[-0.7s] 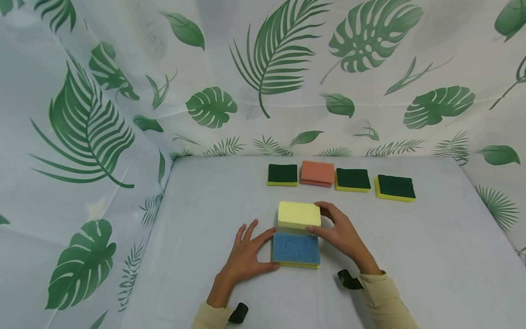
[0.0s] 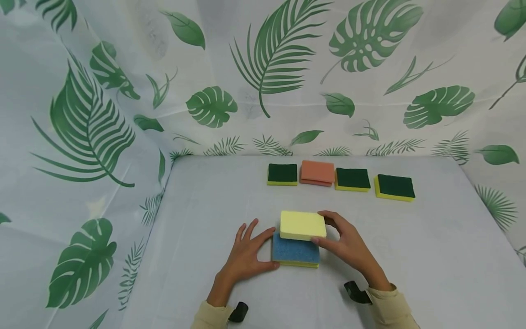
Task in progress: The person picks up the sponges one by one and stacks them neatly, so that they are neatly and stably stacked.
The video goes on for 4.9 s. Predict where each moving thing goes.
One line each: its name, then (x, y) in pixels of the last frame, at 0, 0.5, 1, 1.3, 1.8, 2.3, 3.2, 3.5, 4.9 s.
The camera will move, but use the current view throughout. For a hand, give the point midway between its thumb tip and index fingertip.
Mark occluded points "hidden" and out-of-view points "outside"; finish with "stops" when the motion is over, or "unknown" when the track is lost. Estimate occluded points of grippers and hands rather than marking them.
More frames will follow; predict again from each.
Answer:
pale yellow sponge: (302, 225) (305, 231) (302, 237) (301, 239) (298, 243) stops
right hand: (323, 224) (325, 229) (322, 235) (321, 237) (318, 241) (317, 242) (317, 244) (317, 244) (347, 219)

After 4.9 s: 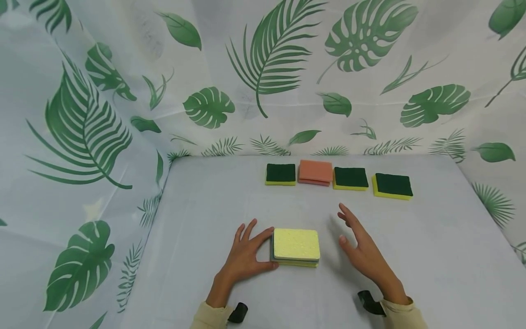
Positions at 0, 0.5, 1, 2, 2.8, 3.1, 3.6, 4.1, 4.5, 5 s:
right hand: (345, 218) (355, 208) (368, 197) (394, 181) (408, 183) (409, 185) (407, 184) (408, 186) (412, 189) (407, 191)

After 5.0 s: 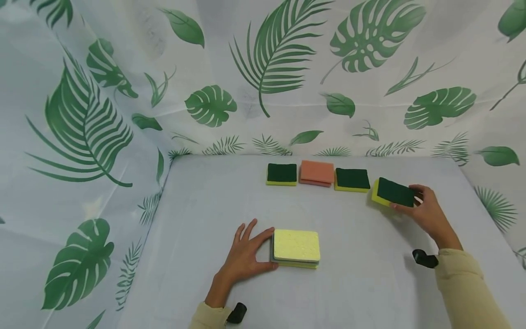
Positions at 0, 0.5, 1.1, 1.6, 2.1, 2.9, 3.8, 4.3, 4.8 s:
green and yellow sponge: (394, 194) (379, 199) (359, 203) (345, 207) (331, 217) (307, 232) (298, 241) stops
right hand: (409, 194) (395, 199) (374, 203) (360, 208) (342, 217) (319, 232) (310, 242) stops

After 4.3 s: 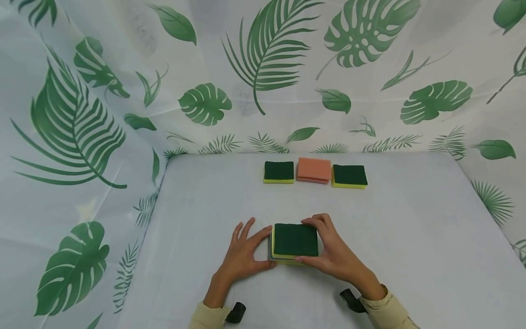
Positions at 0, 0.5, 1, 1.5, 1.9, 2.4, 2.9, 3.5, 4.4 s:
right hand: (306, 241) (307, 238) (331, 212) (350, 196) (357, 191) (362, 184) (366, 179) (368, 175) (366, 172)

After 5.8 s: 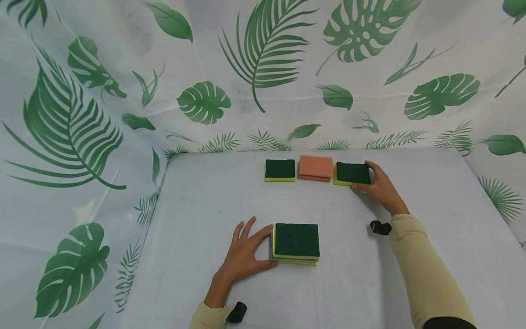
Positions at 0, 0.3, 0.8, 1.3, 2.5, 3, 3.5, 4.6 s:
green and yellow sponge: (353, 174) (355, 175) (357, 175) (358, 180) (339, 190) (332, 196) (322, 205) (304, 229)
right hand: (368, 173) (370, 174) (374, 174) (375, 179) (355, 189) (347, 195) (338, 204) (320, 228)

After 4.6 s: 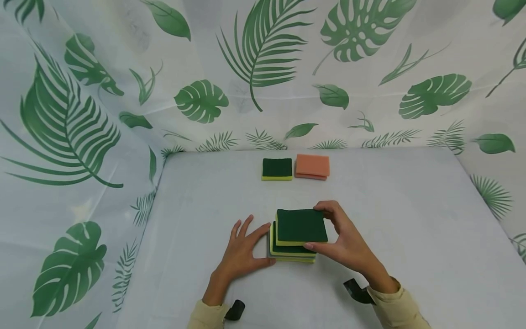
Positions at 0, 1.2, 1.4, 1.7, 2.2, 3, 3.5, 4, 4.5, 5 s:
right hand: (317, 226) (314, 232) (313, 233) (313, 233) (325, 219) (342, 196) (342, 192) (344, 187) (343, 179) (339, 173)

